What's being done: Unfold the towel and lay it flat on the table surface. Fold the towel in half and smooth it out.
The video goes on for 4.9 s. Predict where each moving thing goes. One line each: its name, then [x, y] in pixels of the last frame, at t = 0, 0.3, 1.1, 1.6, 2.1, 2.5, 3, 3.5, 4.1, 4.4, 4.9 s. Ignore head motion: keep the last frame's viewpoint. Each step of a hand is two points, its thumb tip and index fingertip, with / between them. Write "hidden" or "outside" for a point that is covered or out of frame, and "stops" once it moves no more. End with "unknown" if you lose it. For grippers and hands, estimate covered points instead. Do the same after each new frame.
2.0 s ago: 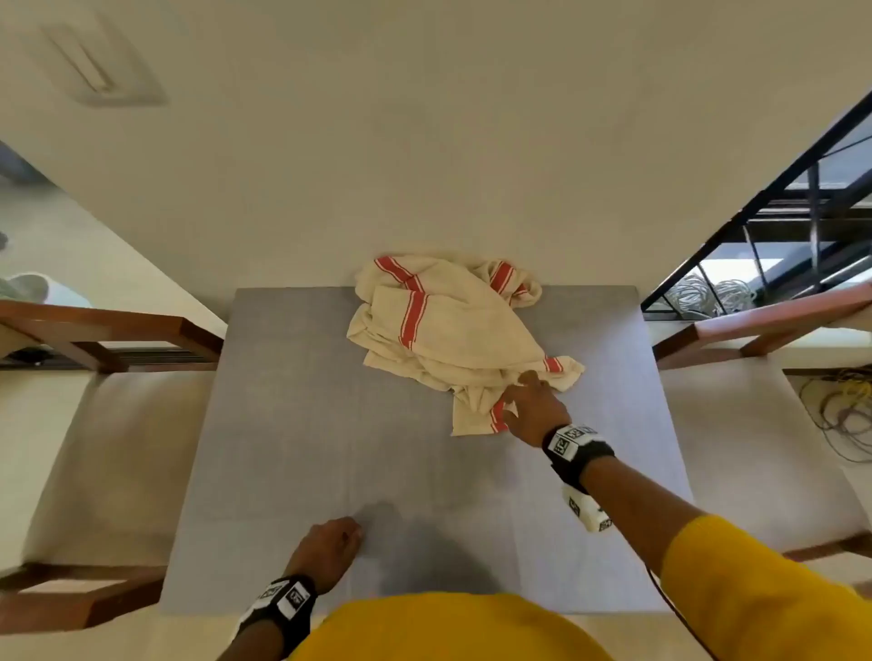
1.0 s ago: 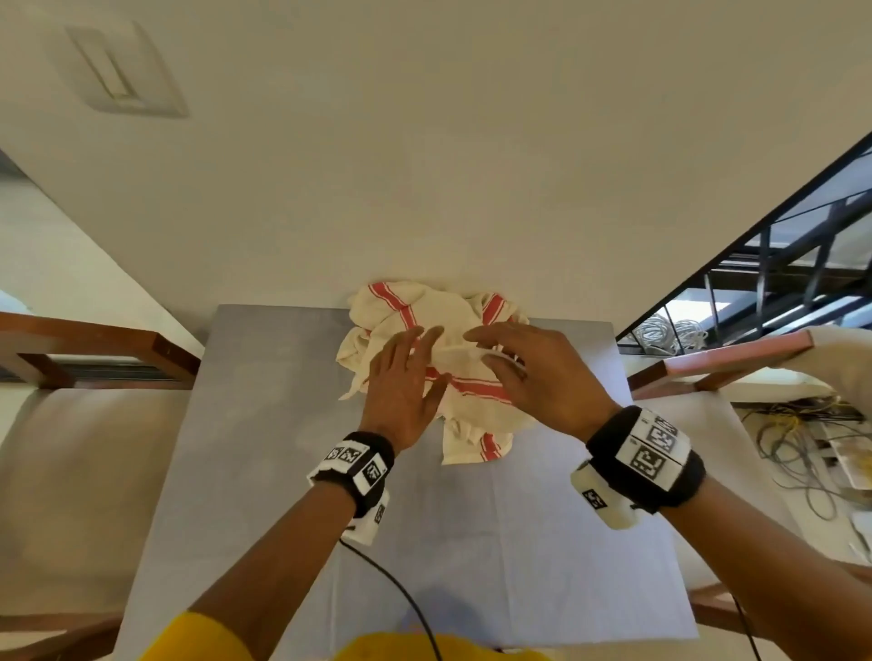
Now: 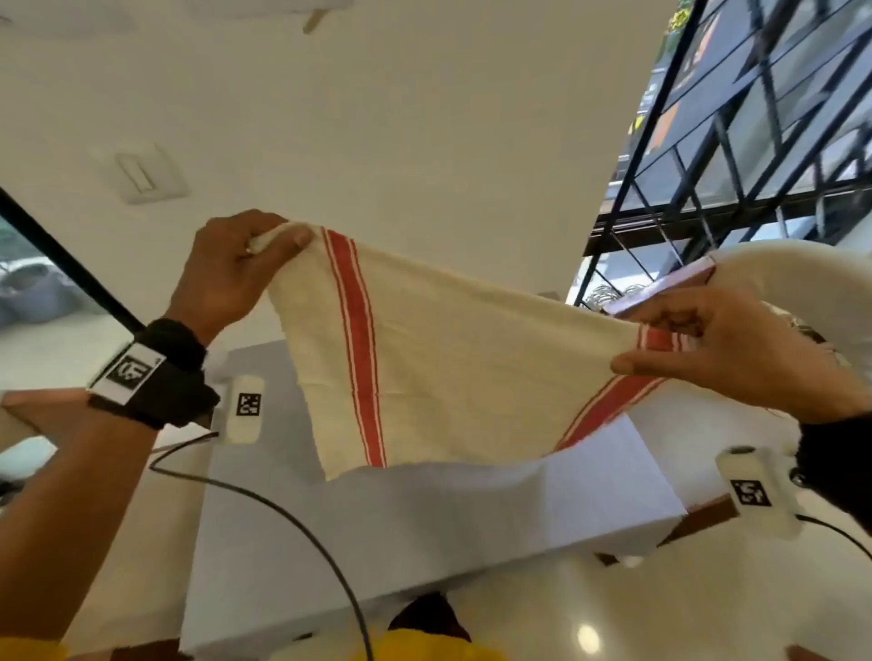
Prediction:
cream towel with red stripes: [463, 368] [528, 435] [500, 344] [400, 439] [365, 474] [365, 474] [365, 474] [365, 474] [364, 469] [360, 469] [346, 480]
left hand: [305, 232]/[304, 245] [381, 269]/[376, 271] [405, 260]/[408, 267] [288, 375]/[300, 359] [261, 409]/[253, 386] [331, 546]/[319, 506] [314, 559]/[285, 529] [400, 528]/[384, 496] [491, 588]/[498, 540] [477, 527]/[474, 523] [407, 537]/[406, 535]
right hand: [624, 373]/[624, 346] [723, 363]/[722, 358] [564, 497]/[560, 486] [335, 569]/[337, 565] [246, 602]/[253, 599] [359, 540]/[361, 504] [431, 538]/[438, 495] [464, 460]/[467, 441] [428, 364]/[435, 366] [427, 366]/[436, 366] [430, 371]/[441, 372]

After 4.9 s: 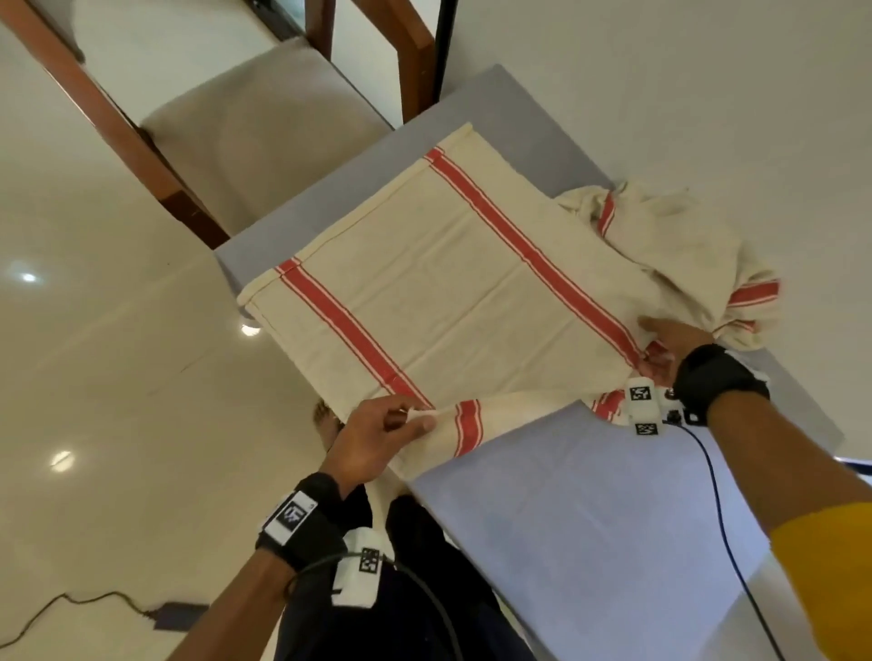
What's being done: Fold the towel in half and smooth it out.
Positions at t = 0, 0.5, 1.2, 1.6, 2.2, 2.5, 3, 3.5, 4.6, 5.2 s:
cream towel with red stripes: [443, 300] [434, 299] [438, 302] [417, 287] [398, 273] [392, 270] [388, 267] [400, 310] [483, 403] [479, 406]
left hand: [430, 419]/[431, 414] [372, 379]/[370, 380] [334, 370]/[335, 370] [258, 309]/[255, 310] [246, 297]/[239, 290] [240, 284]/[232, 285] [222, 267]/[211, 261] [251, 178]/[253, 158] [458, 259]/[467, 246] [445, 250]/[450, 248]
right hand: [631, 322]/[638, 337] [655, 301]/[653, 300] [636, 205]/[643, 212] [515, 128]/[515, 129] [458, 96]/[466, 103] [458, 94]/[462, 102] [465, 158]/[463, 147] [524, 417]/[540, 399] [583, 462]/[604, 448] [606, 469]/[614, 463]

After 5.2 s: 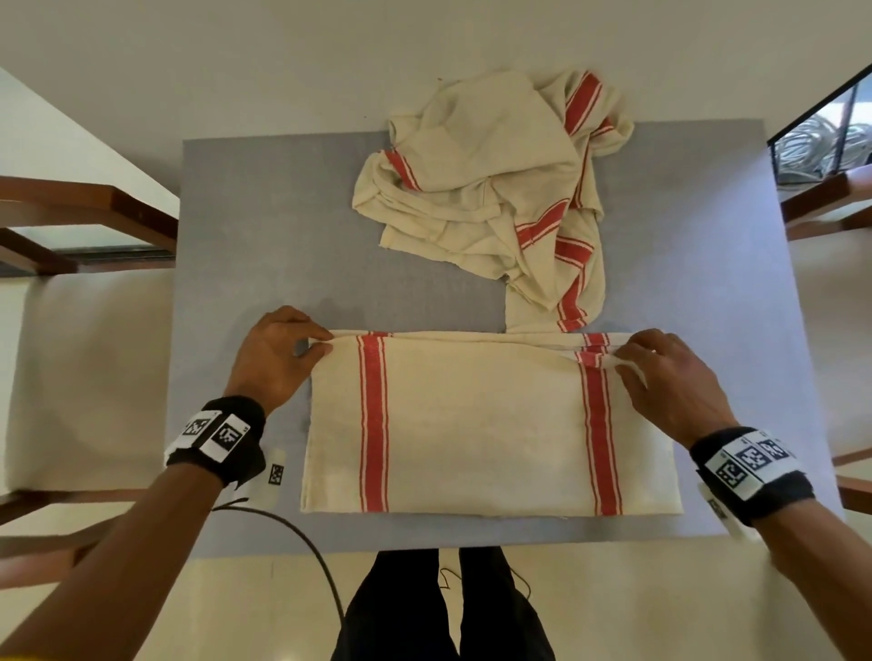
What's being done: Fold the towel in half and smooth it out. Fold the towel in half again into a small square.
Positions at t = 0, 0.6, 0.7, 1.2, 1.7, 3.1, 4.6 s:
cream towel with red stripes: [484, 425] [487, 416] [488, 414] [490, 416] [480, 413] [480, 413] [455, 429]
left hand: [323, 348]/[325, 341] [322, 342]/[319, 336] [322, 338]/[319, 332] [322, 332]/[319, 329] [446, 451]/[444, 403] [396, 393]/[365, 342] [554, 518]/[551, 515]
right hand: [621, 370]/[623, 355] [621, 334]/[624, 338] [601, 356]/[620, 333] [637, 336]/[638, 335] [476, 444]/[481, 399] [593, 362]/[629, 310] [558, 344]/[543, 329]

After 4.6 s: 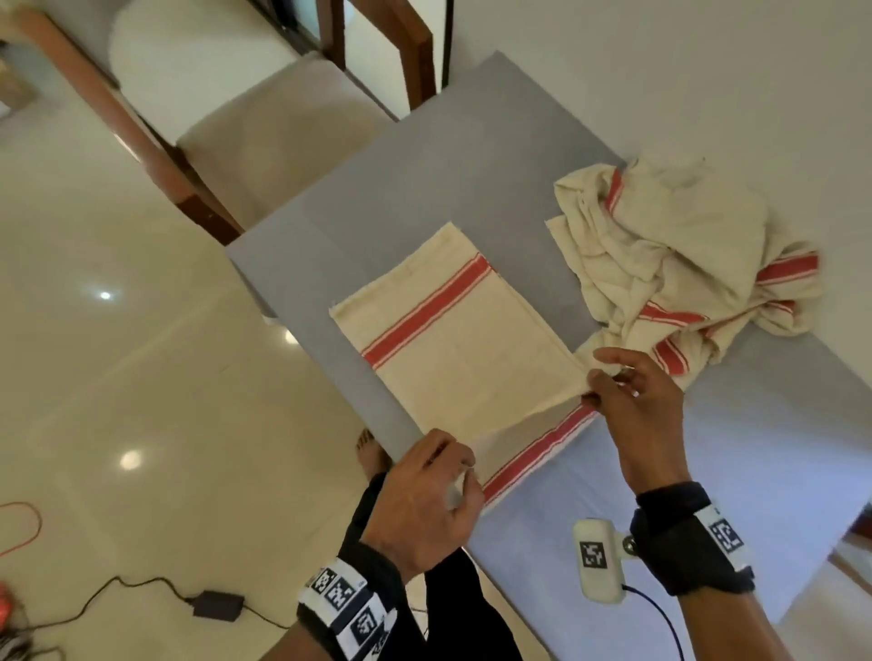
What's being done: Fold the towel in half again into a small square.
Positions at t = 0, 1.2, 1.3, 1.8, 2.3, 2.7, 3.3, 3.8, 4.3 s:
cream towel with red stripes: [466, 361] [444, 325] [446, 330] [446, 330] [446, 330] [446, 330] [443, 318] [460, 377] [450, 391]
left hand: [473, 470]/[472, 469] [345, 306]/[344, 283] [394, 311]/[397, 279] [431, 292]/[446, 255] [404, 314]/[411, 276] [383, 296]/[353, 260] [422, 446]/[450, 402] [393, 458]/[395, 449] [380, 432]/[387, 416]
right hand: [596, 375]/[597, 355] [418, 307]/[431, 283] [423, 314]/[439, 281] [467, 322]/[521, 303] [409, 354]/[453, 334] [507, 389]/[553, 363] [538, 324]/[556, 312] [540, 464]/[549, 426] [485, 505]/[484, 446]

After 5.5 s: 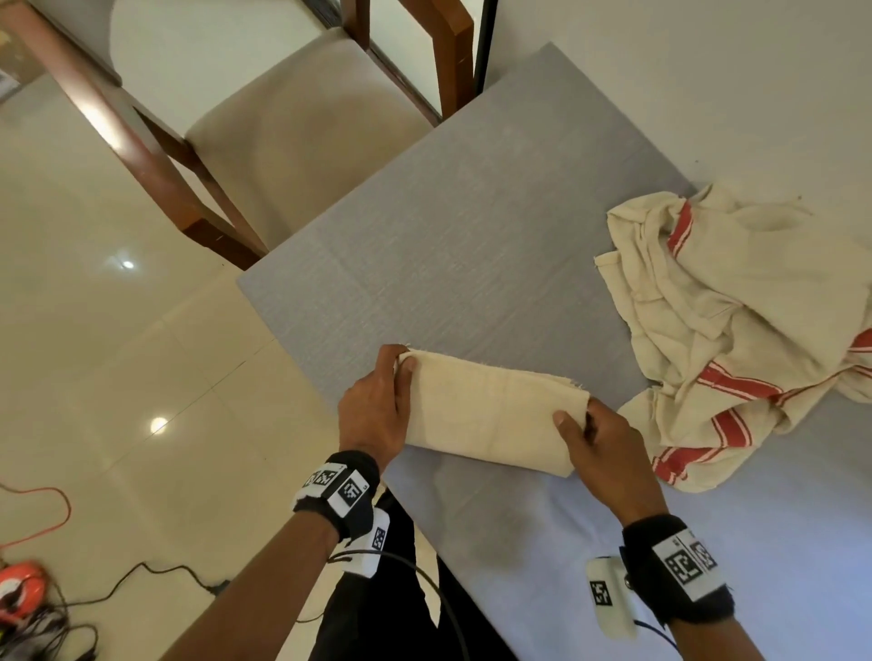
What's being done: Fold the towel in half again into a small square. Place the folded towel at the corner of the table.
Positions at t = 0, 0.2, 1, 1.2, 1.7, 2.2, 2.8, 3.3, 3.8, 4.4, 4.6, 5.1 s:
cream towel with red stripes: [490, 412] [490, 409] [479, 408] [479, 408] [475, 405] [508, 423] [459, 395] [471, 395] [471, 395] [469, 406] [456, 386] [420, 346]
left hand: [407, 363]/[403, 357] [407, 360]/[397, 359] [460, 422]/[450, 368] [427, 400]/[418, 349] [479, 502]/[481, 443] [510, 505]/[498, 445] [486, 500]/[478, 444] [460, 402]/[468, 359] [462, 399]/[464, 350] [456, 406]/[453, 356] [430, 384]/[449, 379] [410, 362]/[422, 319]
right hand: [560, 415]/[569, 427] [557, 408]/[572, 426] [478, 431]/[491, 382] [505, 418]/[540, 374] [556, 418]/[573, 418] [558, 449]/[566, 443] [414, 394]/[435, 396] [456, 405]/[479, 359] [460, 412]/[526, 367] [469, 410]/[480, 404] [453, 398]/[471, 383] [466, 378]/[525, 339]

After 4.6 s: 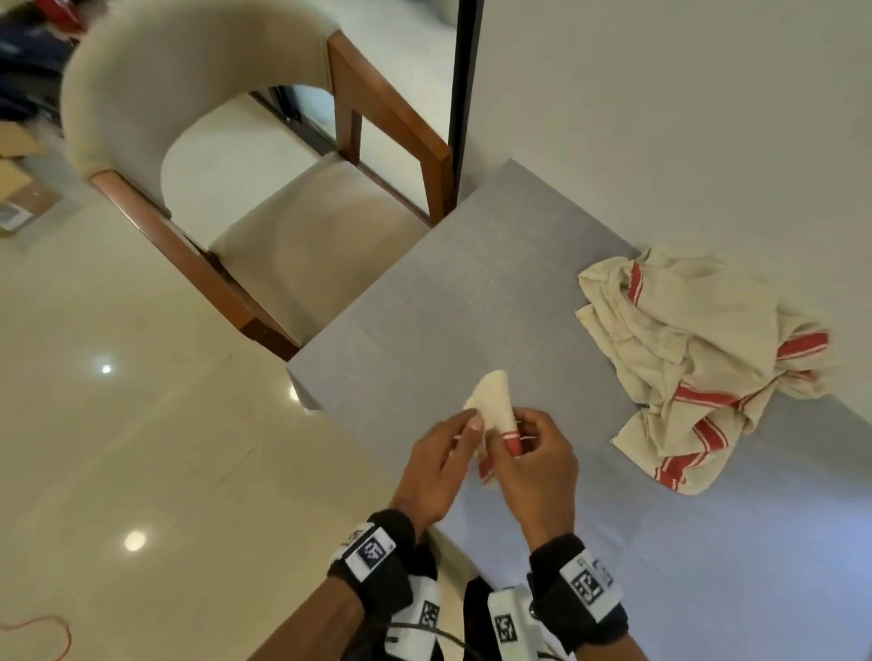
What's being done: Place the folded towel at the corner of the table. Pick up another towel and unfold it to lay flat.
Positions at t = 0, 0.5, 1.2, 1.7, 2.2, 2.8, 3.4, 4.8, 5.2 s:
cream towel with red stripes: [495, 420] [477, 387] [513, 324] [507, 189] [526, 179] [513, 183] [523, 191] stops
cream towel with red stripes: [698, 341] [698, 341] [698, 341] [698, 341] [698, 341] [698, 341] [697, 321] outside [818, 522]
left hand: [475, 420]/[486, 416] [475, 399]/[468, 369] [488, 336]/[466, 266] [474, 194]/[491, 193] [497, 179]/[520, 157] [482, 186]/[502, 166] [531, 280]/[542, 276] outside unknown
right hand: [493, 430]/[505, 415] [517, 404]/[550, 372] [533, 350]/[545, 341] [512, 224]/[508, 206] [532, 208]/[537, 188] [519, 210]/[543, 187] [651, 303]/[666, 298] unknown

